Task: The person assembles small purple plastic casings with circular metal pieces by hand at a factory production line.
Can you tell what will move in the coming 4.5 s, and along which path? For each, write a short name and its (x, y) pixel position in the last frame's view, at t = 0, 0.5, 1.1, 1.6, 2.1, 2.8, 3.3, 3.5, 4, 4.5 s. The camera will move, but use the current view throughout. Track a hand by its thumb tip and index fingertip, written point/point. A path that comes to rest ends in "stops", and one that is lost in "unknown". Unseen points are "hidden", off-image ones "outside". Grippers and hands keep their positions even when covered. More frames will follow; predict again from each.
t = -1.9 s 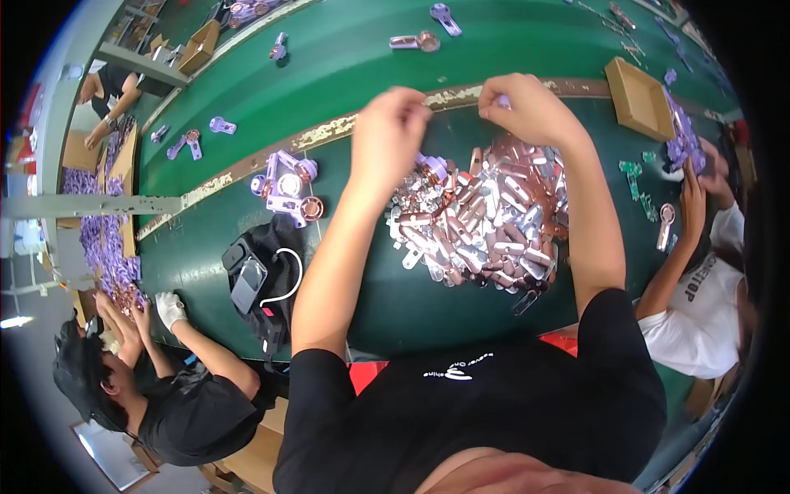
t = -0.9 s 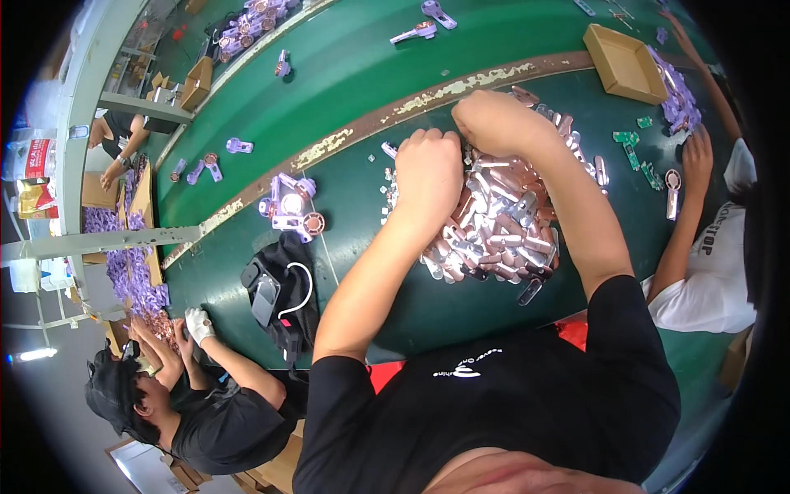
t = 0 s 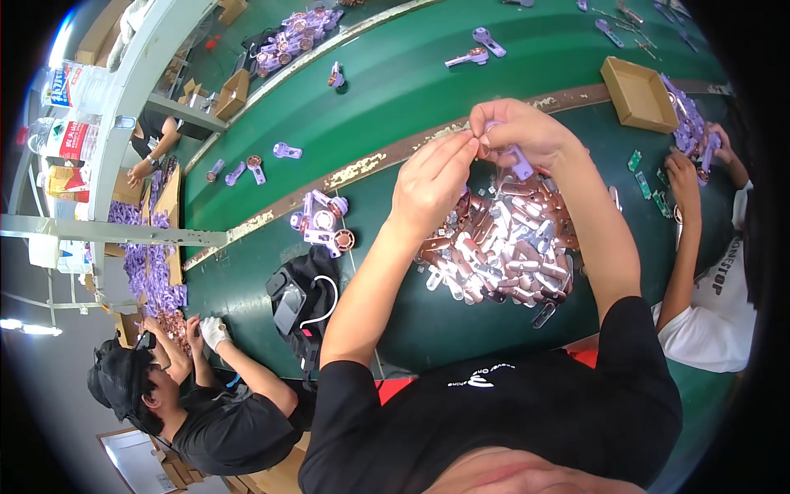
purple plastic casing: (511, 153) (495, 159) (490, 137) (475, 125) (456, 109) (429, 88) (405, 136) (411, 138) (410, 129) (390, 122)
purple plastic casing: (489, 42) (489, 42) (489, 42) (489, 42) (533, 33) (386, 121) (361, 175) (367, 176) (369, 178) (351, 174)
small oblong metal plate: hidden (450, 136) (445, 137) (428, 129) (403, 154) (394, 171) (398, 166) (401, 165) hidden hidden
left hand: (466, 159)/(474, 142) (448, 147)/(446, 138) (444, 140)/(449, 135) (427, 132)/(431, 132) (397, 154)/(398, 141) (368, 166)/(394, 159) (379, 162)/(398, 150) (384, 159)/(402, 151) (388, 161)/(405, 151) (373, 163)/(397, 152)
right hand: (481, 143)/(479, 134) (456, 142)/(456, 136) (457, 134)/(454, 130) (451, 128)/(452, 119) (529, 35)/(526, 18) (415, 103)/(396, 83) (396, 151)/(392, 137) (403, 157)/(390, 134) (400, 155)/(393, 132) (386, 150)/(379, 126)

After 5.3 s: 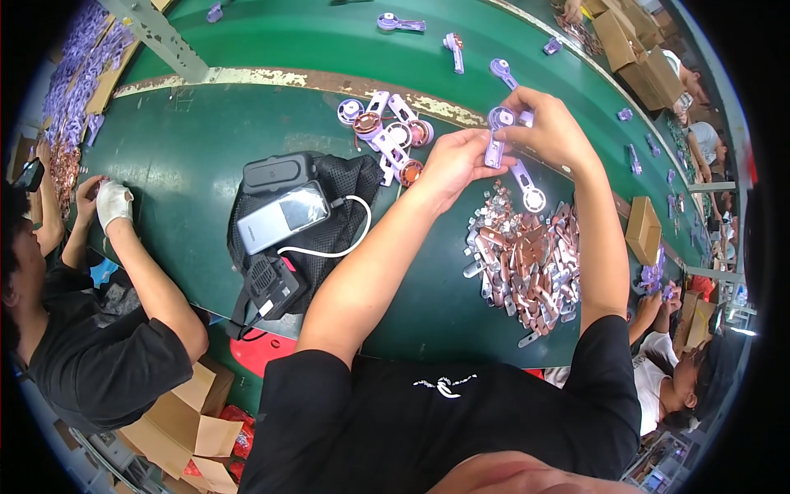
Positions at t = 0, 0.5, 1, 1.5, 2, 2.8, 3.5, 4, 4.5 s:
purple plastic casing: (526, 119) (534, 140) (547, 159) hidden hidden (568, 186) stops
purple plastic casing: (497, 136) (511, 142) (530, 147) (619, 122) stops
purple plastic casing: (505, 74) (505, 74) (505, 74) (505, 74) (543, 155) stops
left hand: (488, 132)/(503, 137) (504, 158)/(502, 152) (501, 160)/(476, 128) (489, 159)/(489, 152) (497, 184)/(498, 172) (500, 179)/(497, 173) (523, 168)/(521, 164) (477, 143)/(480, 138) (478, 153)/(483, 142)
right hand: (506, 136)/(511, 115) (503, 149)/(504, 126) (515, 146)/(529, 127) (541, 89)/(561, 75) (523, 138)/(538, 129) (528, 220)/(543, 222) (531, 185)/(536, 183) (519, 176)/(520, 167) (500, 171)/(501, 165)

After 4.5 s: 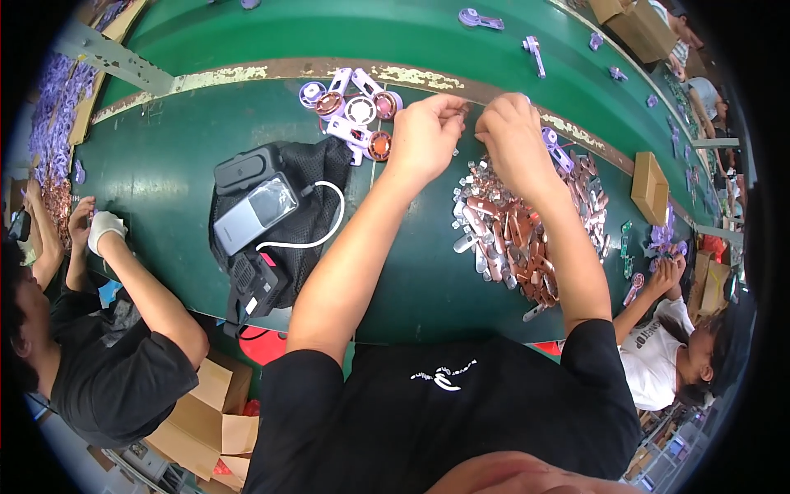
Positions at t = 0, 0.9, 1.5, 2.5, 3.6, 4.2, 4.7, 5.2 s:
purple plastic casing: (533, 56) (533, 56) (533, 56) (465, 96) (453, 100) (514, 50) (590, 102) (590, 102)
small oblong metal plate: (464, 110) (476, 134) (469, 117) hidden hidden hidden hidden hidden
left hand: (458, 118)/(463, 107) (472, 142)/(477, 128) (473, 120)/(473, 116) (454, 107)/(475, 106) (472, 107)/(470, 107) (465, 119)/(455, 107) (459, 121)/(457, 118) (465, 121)/(457, 118)
right hand: (485, 135)/(485, 129) (504, 146)/(486, 133) (546, 58)/(542, 46) (473, 81)/(458, 64) (463, 94)/(450, 70) (523, 49)/(534, 45) (494, 215)/(492, 200) (506, 195)/(502, 188)

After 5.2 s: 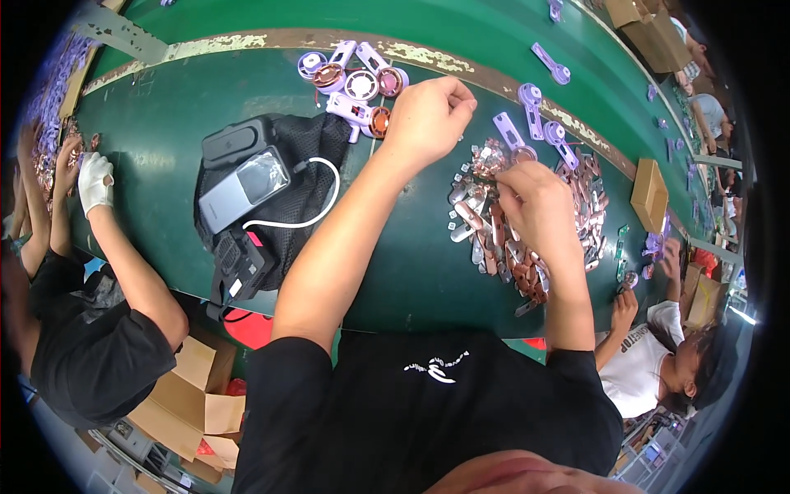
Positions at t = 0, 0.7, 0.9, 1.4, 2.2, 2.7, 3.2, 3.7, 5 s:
purple plastic casing: (532, 110) (532, 110) (532, 110) (530, 103) (527, 92) (478, 87) (475, 77) (498, 85) (593, 81)
small oblong metal plate: hidden (464, 69) (462, 71) (491, 94) (471, 100) hidden hidden hidden hidden
left hand: (471, 105)/(463, 102) (465, 84)/(464, 60) (462, 88)/(463, 65) (484, 107)/(494, 95) (471, 93)/(478, 89) (461, 81)/(484, 93) (483, 94)/(484, 88) (487, 102)/(485, 86) (469, 109)/(469, 103)
right hand: (508, 186)/(504, 179) (466, 136)/(471, 132) (469, 130)/(472, 129) (493, 97)/(501, 95) (514, 72)/(521, 65) (461, 66)/(480, 54) (457, 69)/(480, 54) (481, 82)/(496, 80) (517, 209)/(512, 196)

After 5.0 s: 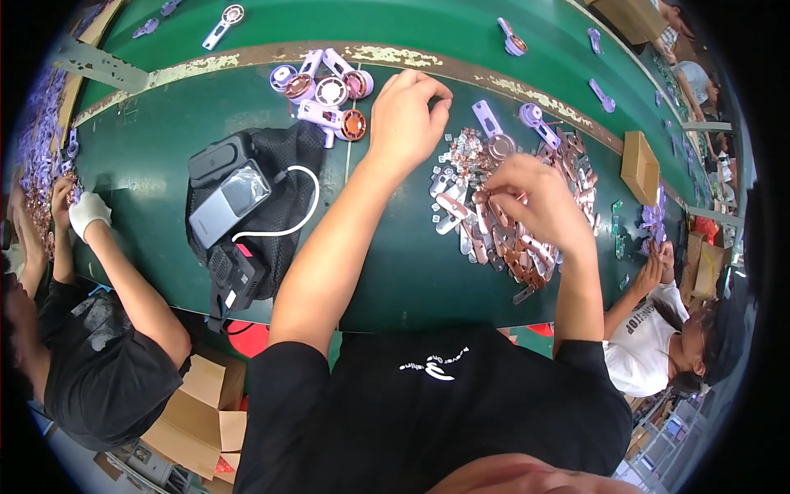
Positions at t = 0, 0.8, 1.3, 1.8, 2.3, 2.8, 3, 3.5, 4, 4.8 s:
purple plastic casing: (538, 123) (538, 123) (538, 123) (538, 123) (538, 123) (534, 108) (495, 75) (434, 73) (426, 62) (456, 74)
small oblong metal plate: hidden (475, 105) (435, 68) (456, 91) (448, 91) (441, 88) (437, 92) hidden hidden hidden
left hand: (443, 103)/(443, 97) (463, 109)/(458, 102) (427, 77)/(431, 66) (450, 100)/(458, 95) (452, 91)/(451, 95) (442, 87)/(452, 81) (437, 72)/(452, 80) (427, 63)/(457, 78) (450, 84)/(455, 81) (460, 102)/(445, 80)
right hand: (502, 196)/(495, 183) (490, 112)/(487, 91) (458, 133)/(458, 130) (463, 94)/(471, 88) (529, 94)/(523, 75) (529, 90)/(524, 78) (503, 60)/(500, 50) (447, 54)/(454, 43) (440, 56)/(446, 44) (453, 83)/(450, 57)

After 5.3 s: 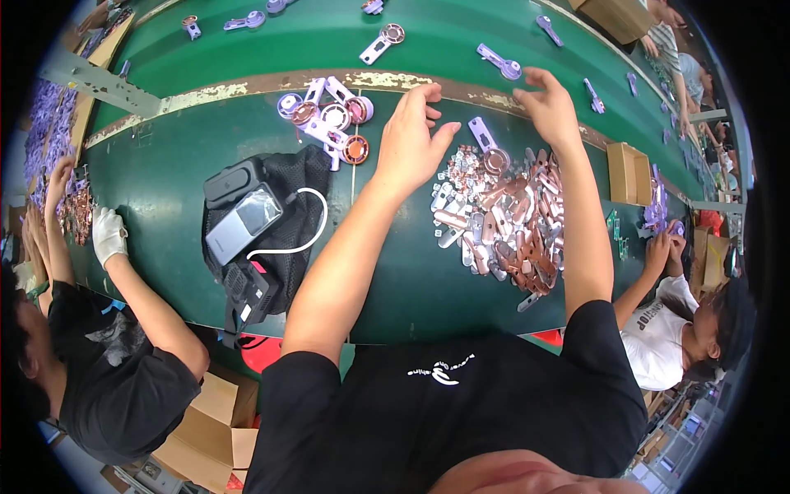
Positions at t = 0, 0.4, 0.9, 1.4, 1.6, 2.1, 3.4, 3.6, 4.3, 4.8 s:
purple casing with metal ring: (383, 43) (383, 43) (383, 43) (383, 43) (383, 43) (383, 43) (481, 83) (446, 104) (415, 110) (415, 107)
small oblong metal plate: hidden hidden hidden (439, 100) (443, 103) (454, 111) (445, 120) (444, 121) hidden hidden
left hand: (456, 129)/(436, 90) (455, 130)/(439, 92) (465, 129)/(460, 115) (440, 105)/(440, 101) (443, 110)/(443, 102) (451, 122)/(453, 108) (443, 101)/(453, 105) (432, 103)/(453, 106) (434, 102)/(458, 107) (449, 104)/(458, 108)
right hand: (521, 89)/(528, 77) (531, 192)/(520, 179) (520, 162)/(520, 155) (456, 174)/(453, 163) (452, 178)/(451, 168) (455, 119)/(459, 117) (487, 59)/(477, 52) (462, 81)/(451, 64) (436, 88)/(427, 72) (436, 92)/(425, 70)

